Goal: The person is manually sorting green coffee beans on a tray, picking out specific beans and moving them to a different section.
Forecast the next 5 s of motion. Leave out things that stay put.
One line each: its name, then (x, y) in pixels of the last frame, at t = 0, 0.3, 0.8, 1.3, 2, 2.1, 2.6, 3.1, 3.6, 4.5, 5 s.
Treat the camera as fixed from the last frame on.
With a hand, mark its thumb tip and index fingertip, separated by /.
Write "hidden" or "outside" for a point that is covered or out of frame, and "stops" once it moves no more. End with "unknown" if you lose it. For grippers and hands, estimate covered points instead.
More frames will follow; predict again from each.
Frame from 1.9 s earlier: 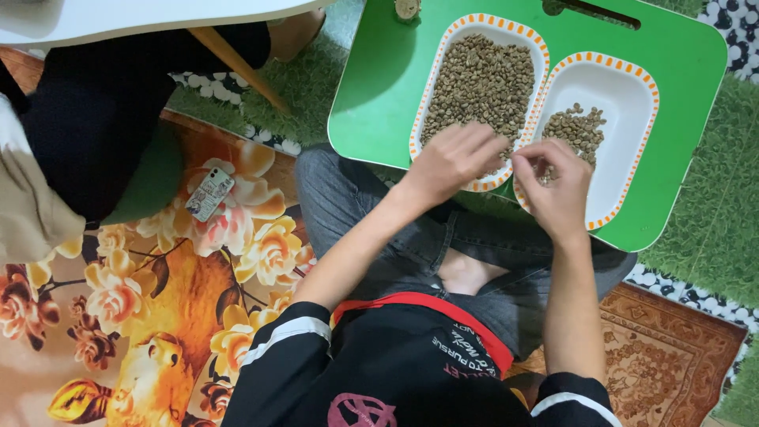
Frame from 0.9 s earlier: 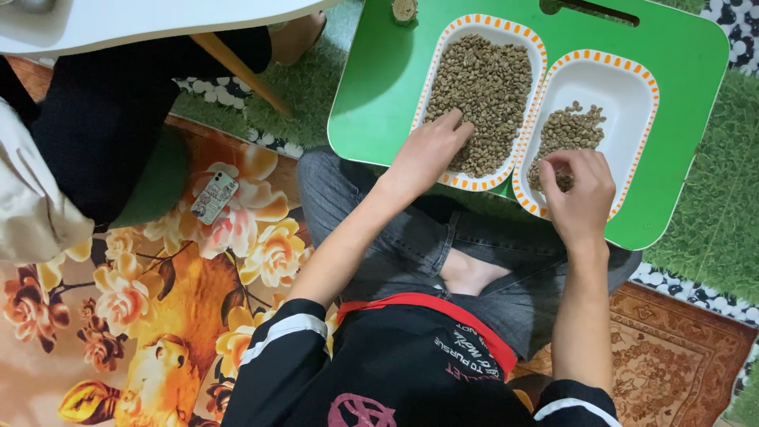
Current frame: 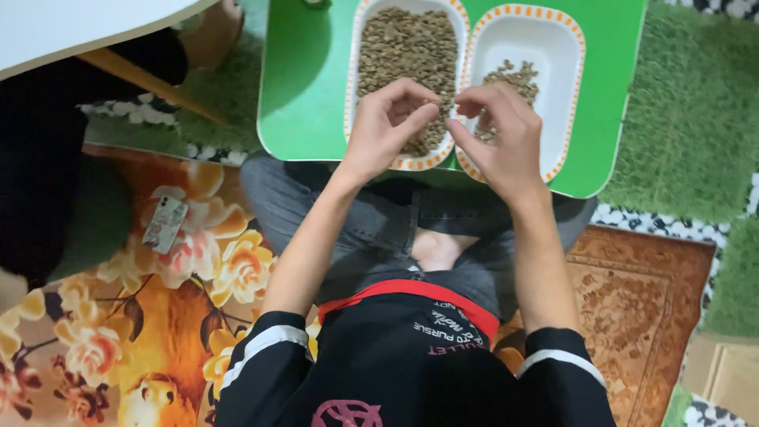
green coffee bean: (436, 104) (453, 119) (476, 135) (460, 120) (434, 108) (431, 104) (428, 94) hidden hidden hidden hidden
left hand: (434, 108)/(437, 99) (446, 121)/(452, 112) (467, 140)/(473, 136) (450, 125)/(450, 124) (429, 107)/(430, 110) (430, 105)/(429, 109) (432, 97)/(432, 107) (433, 94)/(436, 102) (427, 100)/(428, 97) (355, 58)/(359, 41) (323, 85)/(303, 78)
right hand: (445, 116)/(456, 100) (457, 119)/(453, 113) (483, 139)/(482, 132) (471, 133)/(471, 119) (434, 117)/(438, 93) (429, 114)/(432, 92) (424, 104)/(430, 84) (439, 93)/(445, 90) (430, 97)/(440, 104) (445, 96)/(450, 89) (435, 93)/(438, 88)

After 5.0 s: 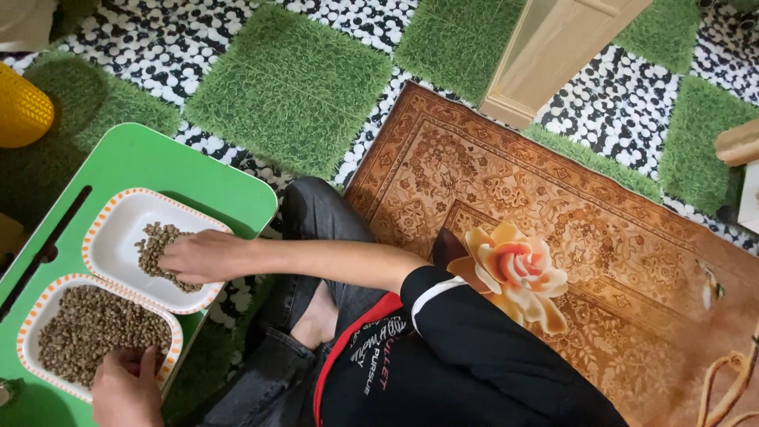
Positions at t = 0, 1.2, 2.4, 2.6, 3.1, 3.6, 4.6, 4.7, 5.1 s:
left hand: (151, 351)/(137, 367) (117, 372)/(111, 374) (185, 285)/(167, 283) (184, 277)/(169, 277) (170, 347)/(143, 363) (164, 340)/(153, 352) (178, 338)/(172, 333) (176, 342)/(162, 338) (180, 358)/(163, 359)
right hand: (181, 270)/(178, 267) (167, 295)/(161, 287) (186, 277)/(185, 276) (188, 269)/(188, 267) (181, 285)/(167, 269) (153, 336)/(162, 333) (191, 322)/(182, 321) (194, 323)/(179, 325) (189, 343)/(165, 341)

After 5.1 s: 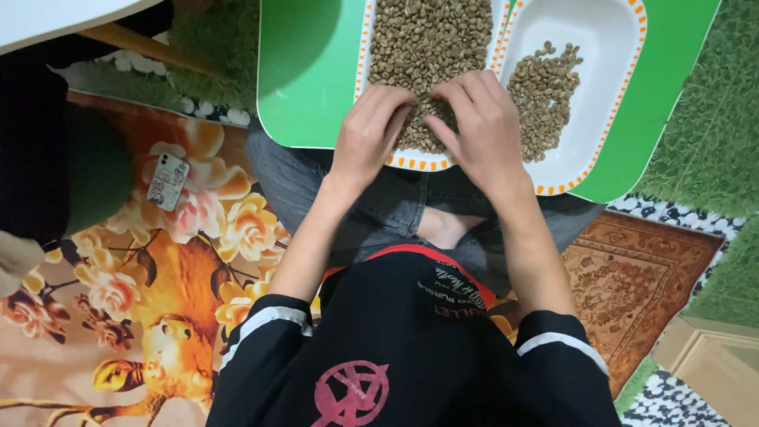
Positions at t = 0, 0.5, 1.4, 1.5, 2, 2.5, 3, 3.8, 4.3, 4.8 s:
left hand: (407, 112)/(411, 97) (409, 108)/(412, 91) (414, 107)/(401, 109) (416, 109)/(402, 113) (454, 136)/(439, 134) (404, 97)/(387, 90) (408, 87)/(402, 84) (394, 92)/(402, 81) (402, 86)/(397, 76) (405, 86)/(398, 77)
right hand: (430, 117)/(436, 92) (427, 104)/(429, 93) (440, 105)/(443, 104) (478, 100)/(480, 101) (451, 127)/(453, 128) (496, 117)/(504, 116) (519, 108)/(527, 104) stops

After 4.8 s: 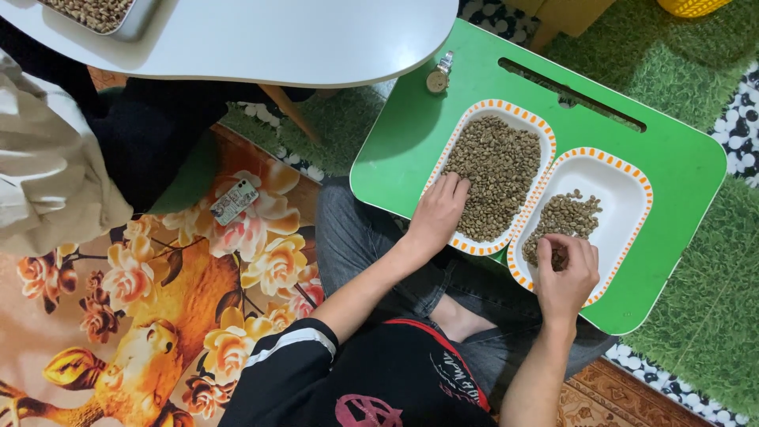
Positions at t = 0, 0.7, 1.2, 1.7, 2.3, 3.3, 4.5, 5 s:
left hand: (467, 193)/(465, 185) (460, 195)/(471, 189) (459, 192)/(472, 188) (464, 197)/(466, 189) (463, 190)/(466, 194) (542, 243)/(558, 237) (553, 234)/(561, 242) (464, 170)/(471, 157)

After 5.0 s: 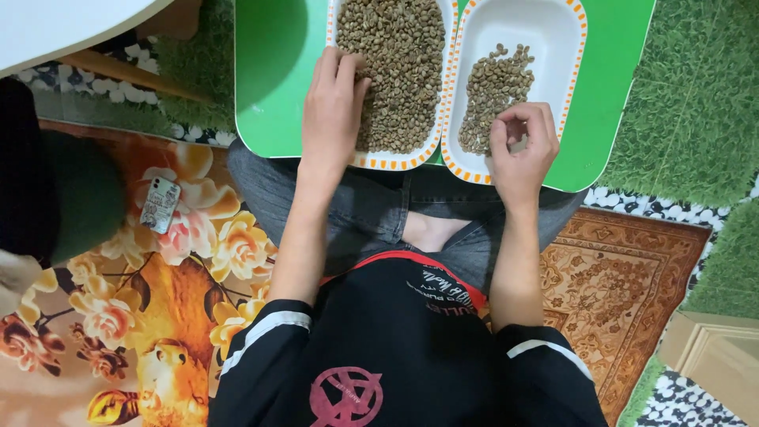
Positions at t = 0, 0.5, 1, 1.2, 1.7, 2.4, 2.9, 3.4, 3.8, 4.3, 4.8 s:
left hand: (364, 84)/(361, 65) (368, 80)/(370, 70) (356, 86)/(362, 84) (408, 104)/(411, 102) (431, 96)/(443, 97) (374, 82)/(369, 74) (404, 92)/(402, 73) (398, 84)/(397, 67) (398, 87)/(397, 70) (393, 80)/(395, 76) (374, 35)/(371, 30)
right hand: (498, 124)/(502, 123) (493, 124)/(499, 122) (472, 116)/(475, 116) (466, 105)/(468, 107) (447, 102)/(442, 103) (439, 58)/(449, 37) (445, 19)/outside (431, 7)/outside (427, 4)/outside (490, 60)/(488, 58) (500, 110)/(503, 104)

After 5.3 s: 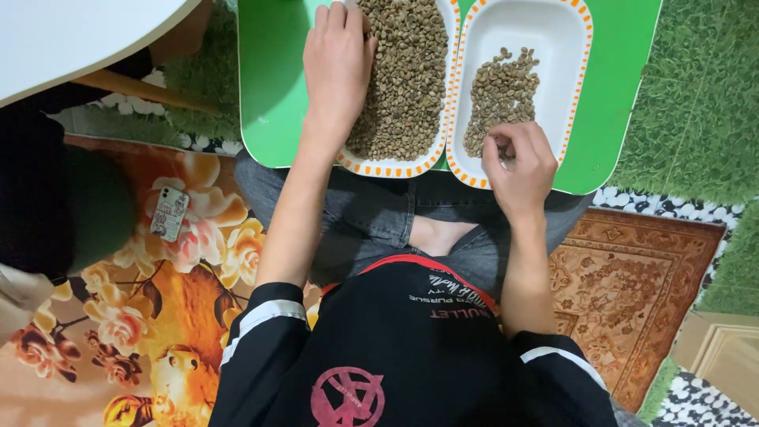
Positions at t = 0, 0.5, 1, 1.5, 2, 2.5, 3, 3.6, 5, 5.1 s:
green coffee bean: hidden (410, 71) (455, 116) (438, 130) (425, 138) (428, 137) (443, 127) hidden hidden hidden
left hand: (371, 40)/(363, 26) (406, 70)/(405, 62) (459, 109)/(458, 106) (438, 128)/(434, 128) (414, 138)/(422, 134) (420, 136)/(426, 133) (420, 128)/(425, 123) (429, 153)/(437, 141) (364, 44)/(360, 42) (368, 43)/(361, 36)
right hand: (491, 141)/(493, 136) (486, 138)/(489, 137) (453, 118)/(451, 115) (441, 132)/(436, 132) (430, 141)/(426, 138) (430, 138)/(425, 138) (443, 128)/(446, 131) (454, 143)/(469, 136) (485, 131)/(489, 138) (486, 130)/(490, 138)

